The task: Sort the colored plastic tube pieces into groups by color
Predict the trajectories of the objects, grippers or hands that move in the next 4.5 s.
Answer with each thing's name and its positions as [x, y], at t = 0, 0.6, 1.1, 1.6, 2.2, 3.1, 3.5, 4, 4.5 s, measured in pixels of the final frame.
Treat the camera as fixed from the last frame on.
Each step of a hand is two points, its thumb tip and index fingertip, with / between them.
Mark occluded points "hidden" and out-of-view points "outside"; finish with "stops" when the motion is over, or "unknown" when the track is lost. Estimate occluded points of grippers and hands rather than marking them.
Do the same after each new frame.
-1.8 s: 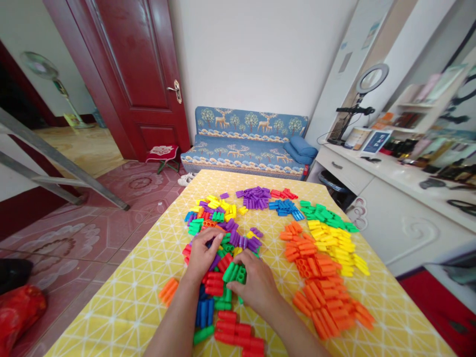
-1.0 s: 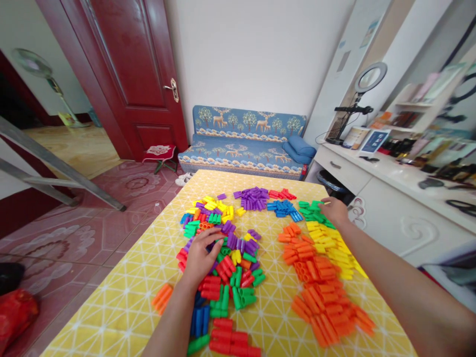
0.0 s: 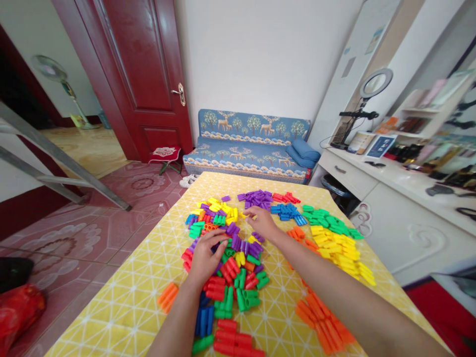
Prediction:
green tube piece: [219, 220] [217, 221] [220, 222] [306, 197] [330, 211] hidden hidden hidden hidden
left hand: [226, 242]/[230, 239] [226, 241]/[230, 240] [227, 241]/[231, 240] [227, 241]/[231, 239] [226, 242]/[230, 240] [226, 242]/[231, 240] [226, 242]/[231, 240] [232, 253]/[235, 236] [231, 250]/[234, 238]
right hand: [249, 218]/[243, 214] [222, 224]/[212, 217] [220, 223]/[219, 224] [304, 199]/[307, 195] [330, 209]/[333, 211] [256, 231]/[249, 224] [247, 237]/[242, 227] [247, 249]/[244, 236] [242, 257]/[239, 239]

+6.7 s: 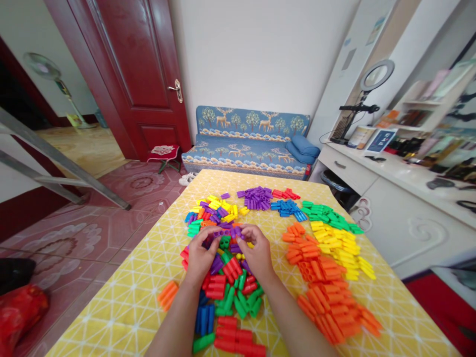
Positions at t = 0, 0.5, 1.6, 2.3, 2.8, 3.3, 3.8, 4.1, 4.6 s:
purple tube piece: [236, 234] [238, 239] [266, 194] hidden hidden hidden hidden hidden hidden
left hand: [219, 238]/[222, 232] [221, 240]/[223, 234] [220, 237]/[220, 229] [217, 237]/[220, 228] [221, 239]/[222, 251] [221, 238]/[223, 246] stops
right hand: [241, 241]/[242, 236] [238, 245]/[239, 236] [263, 193]/[263, 191] [249, 260]/[252, 238] [240, 260]/[239, 254] [250, 243]/[247, 231] [250, 245]/[243, 229] [244, 246]/[246, 235] [250, 238]/[250, 233]

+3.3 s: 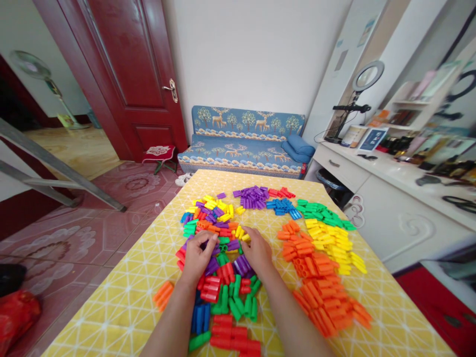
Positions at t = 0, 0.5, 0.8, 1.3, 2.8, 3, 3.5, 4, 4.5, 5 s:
bunch of yellow tube pieces: [241, 233] [240, 234] [240, 238] [246, 237] [324, 236] [347, 239] [365, 246] [358, 249] [362, 261] [362, 264]
right hand: [245, 241]/[243, 229] [245, 243]/[239, 227] [240, 245]/[242, 233] [245, 236]/[245, 231] [313, 227]/[317, 223] [337, 233]/[343, 233] [366, 234]/[364, 240] [359, 249]/[361, 247] [352, 253]/[350, 249] [237, 251]/[238, 239]

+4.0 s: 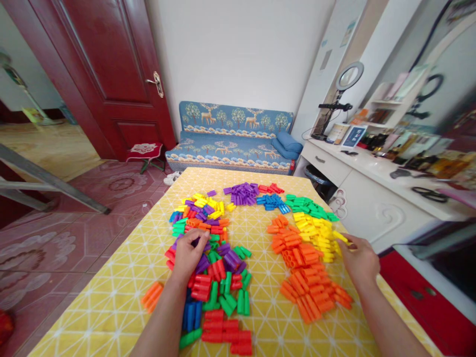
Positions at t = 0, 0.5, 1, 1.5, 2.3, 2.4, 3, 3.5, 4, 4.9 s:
bunch of yellow tube pieces: [341, 238] [343, 249] stops
bunch of red tube pieces: [217, 270] [217, 270] [217, 270] [217, 270] [217, 270] [217, 270] [210, 266] [200, 257] [205, 253] [222, 248]
left hand: [209, 234]/[210, 241] [209, 234]/[211, 240] [205, 233]/[207, 245] [211, 235]/[215, 236] [208, 235]/[217, 229] [201, 249]/[212, 240] [201, 272]/[212, 251] [210, 258]/[207, 244] [211, 254]/[211, 244] [216, 242]/[218, 237]
right hand: [341, 239]/[343, 236] [335, 242]/[334, 239] [228, 247]/[229, 236] [239, 245]/[236, 239] [224, 257]/[230, 240] [224, 256]/[230, 240] [223, 257]/[224, 243] [216, 261]/[215, 246] [216, 264]/[222, 245] [218, 263]/[223, 239]

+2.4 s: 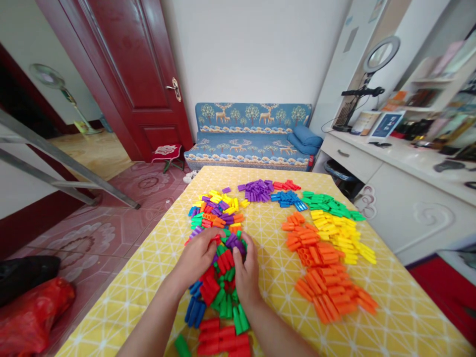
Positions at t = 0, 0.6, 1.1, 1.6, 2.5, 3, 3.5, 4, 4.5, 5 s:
bunch of red tube pieces: [225, 261] [224, 256] [215, 246] [220, 243] [235, 239] [250, 230] [290, 180] [283, 180] [278, 183] hidden
left hand: [217, 241]/[227, 233] [217, 263]/[227, 244] [225, 250]/[222, 237] [226, 247]/[226, 237] [230, 235]/[232, 231] [229, 239]/[234, 227] [230, 244]/[233, 237] stops
right hand: [238, 249]/[244, 235] [237, 250]/[238, 237] [231, 253]/[229, 239] [230, 256]/[236, 239] [232, 255]/[236, 233] [256, 221]/[251, 225] [292, 177]/[294, 176] [286, 176]/[286, 178] [279, 177]/[283, 179] [269, 180]/[271, 175]

